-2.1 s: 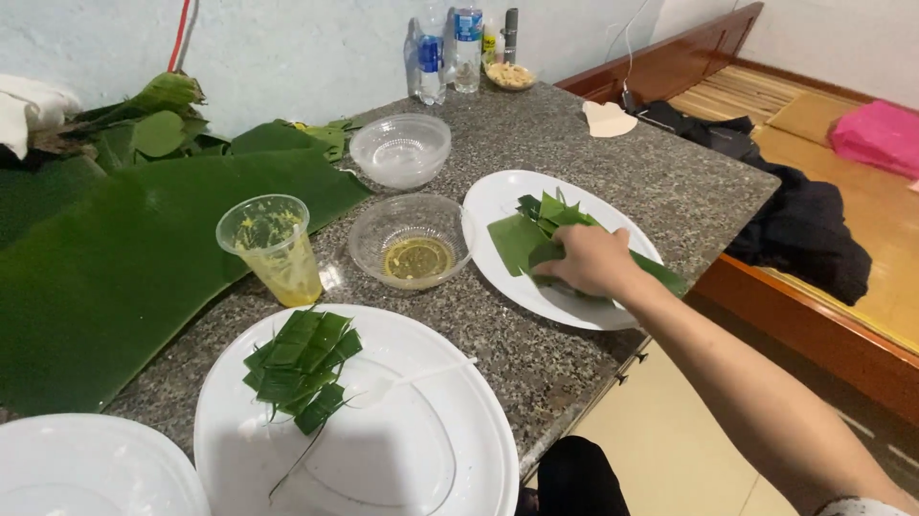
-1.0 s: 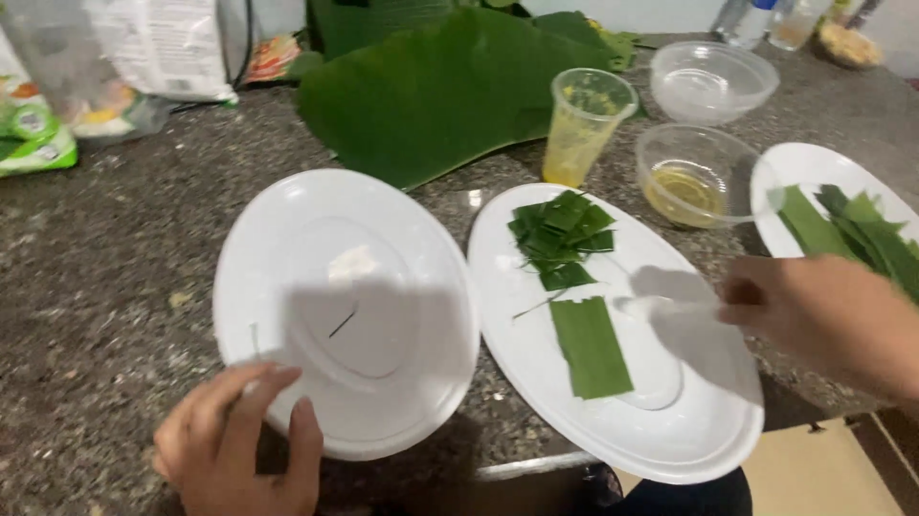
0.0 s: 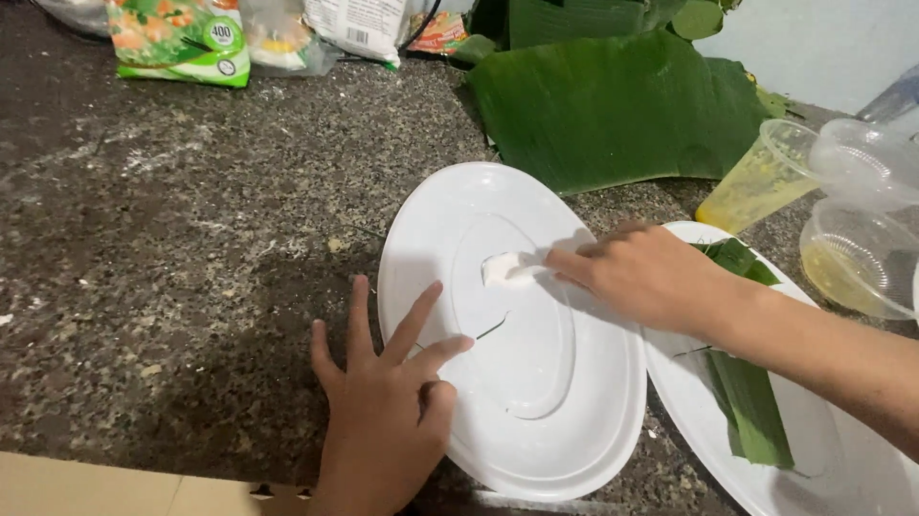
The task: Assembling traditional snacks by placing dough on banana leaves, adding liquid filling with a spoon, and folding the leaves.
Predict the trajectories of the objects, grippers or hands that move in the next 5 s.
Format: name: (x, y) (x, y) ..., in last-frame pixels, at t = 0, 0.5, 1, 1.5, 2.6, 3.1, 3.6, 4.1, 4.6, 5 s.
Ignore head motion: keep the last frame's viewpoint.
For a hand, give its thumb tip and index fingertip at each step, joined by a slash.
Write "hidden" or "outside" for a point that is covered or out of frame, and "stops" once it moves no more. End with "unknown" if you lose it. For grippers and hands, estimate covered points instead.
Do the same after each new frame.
white plastic spoon: (528, 267) (531, 264) (533, 275) (518, 264) (848, 255) (872, 258) (795, 381) (763, 404) (731, 333) (516, 274)
white oval plate: (511, 331) (512, 324) (510, 323) (510, 322) (536, 294) (536, 294) (536, 294) (536, 294) (536, 294) (525, 325)
piece of white dough: (504, 272) (501, 268) (510, 275) (502, 277) (523, 286) (523, 286) (523, 286) (523, 286) (523, 286) (509, 282)
left hand: (434, 390)/(471, 351) (448, 379)/(472, 366) (452, 370)/(472, 363) (447, 376)/(471, 362) (424, 360)/(443, 353) unknown
right hand: (575, 274)/(561, 260) (570, 268)/(566, 256) (552, 277)/(586, 293) (537, 272)/(563, 272) outside/(892, 266) outside (877, 407)/(844, 389) (821, 410)/(817, 418) (811, 350)/(799, 342) (568, 293)/(536, 259)

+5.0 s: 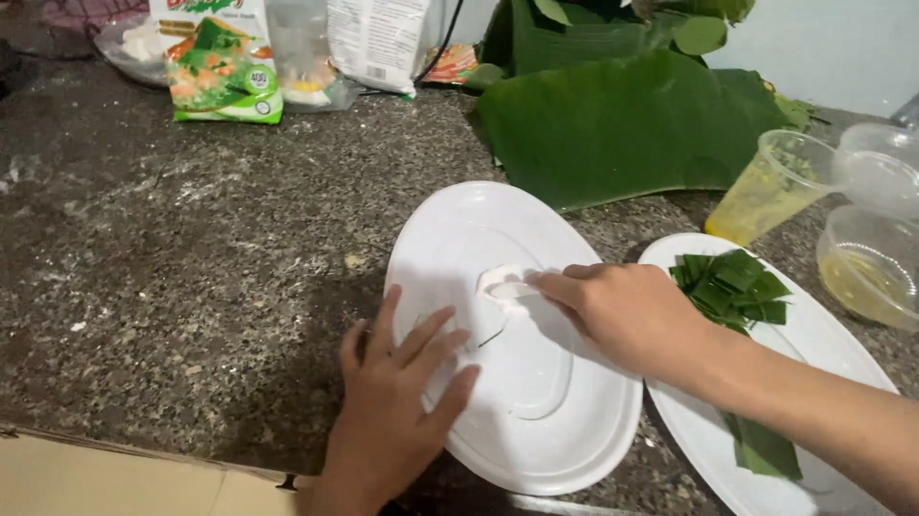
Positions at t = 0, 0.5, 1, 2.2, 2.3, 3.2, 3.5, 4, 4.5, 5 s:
white plastic spoon: (517, 290) (489, 306) (533, 309) (548, 307) (542, 325) (533, 317) (508, 332) (536, 334) (526, 326) (527, 291)
white oval plate: (514, 337) (505, 333) (505, 330) (502, 322) (500, 321) (502, 312) stops
piece of white dough: (503, 297) (478, 308) (493, 307) (509, 337) stops
left hand: (475, 371)/(472, 338) (469, 379)/(461, 351) (467, 381)/(446, 316) (461, 384)/(450, 341) (463, 385)/(451, 341) (458, 386)/(450, 343) (458, 386)/(447, 340) (456, 387)/(448, 344) (511, 459)/(484, 373) (511, 462)/(484, 376)
right hand: (557, 307)/(529, 275) (509, 316)/(498, 305) (564, 314)/(555, 316) (598, 312)/(554, 300) (580, 343)/(556, 316) (592, 346)/(524, 313) (529, 361)/(502, 338) (560, 357)/(534, 343) (534, 350)/(521, 332) (566, 304)/(528, 294)

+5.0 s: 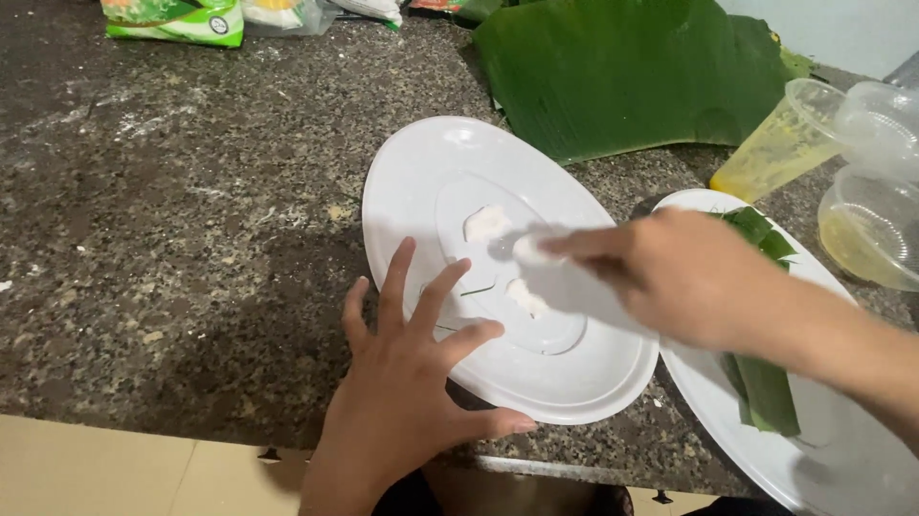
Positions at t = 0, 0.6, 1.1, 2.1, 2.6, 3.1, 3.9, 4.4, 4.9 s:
white plastic spoon: (543, 249) (538, 295) (560, 290) (524, 284) (530, 262) (526, 252) (527, 284) (538, 286) (573, 287)
piece of white dough: (526, 297) (522, 298) (517, 288) (510, 287) (517, 290) stops
right hand: (588, 263)/(543, 253) (554, 322)/(536, 296) (607, 322)/(563, 282) (553, 303)/(525, 285) (547, 284)/(531, 259) (572, 266)/(530, 254) (568, 303)/(541, 304) (550, 314)/(544, 309) (641, 303)/(582, 285)

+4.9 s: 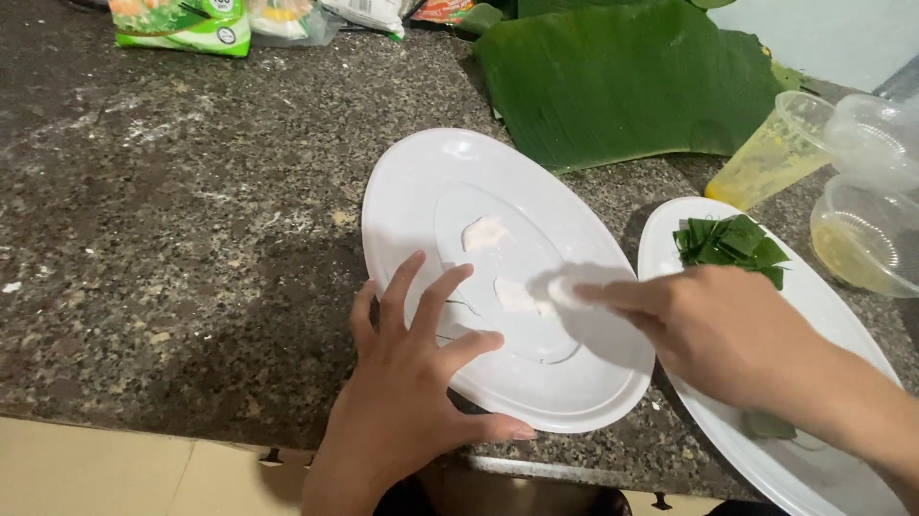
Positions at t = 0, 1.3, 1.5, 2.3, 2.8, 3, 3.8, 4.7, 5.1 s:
white plastic spoon: (573, 292) (533, 279) (542, 271) (556, 266) (537, 277) (535, 288) (524, 270) (510, 296) (514, 306)
right hand: (640, 307)/(581, 290) (553, 303)/(538, 284) (602, 290)/(551, 267) (599, 281)/(562, 267) (585, 295)/(540, 281) (547, 313)/(534, 296) (560, 284)/(527, 277) (534, 321)/(508, 296) (544, 335)/(514, 310)

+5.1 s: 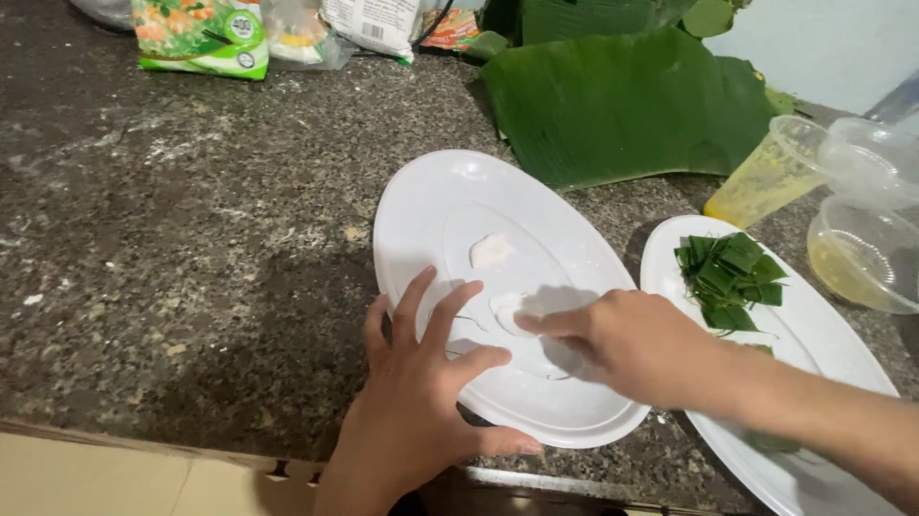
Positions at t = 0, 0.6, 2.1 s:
white plastic spoon: (518, 320) (515, 311) (592, 310)
right hand: (548, 348)/(519, 324) (534, 332)/(538, 341) (632, 308)/(600, 313)

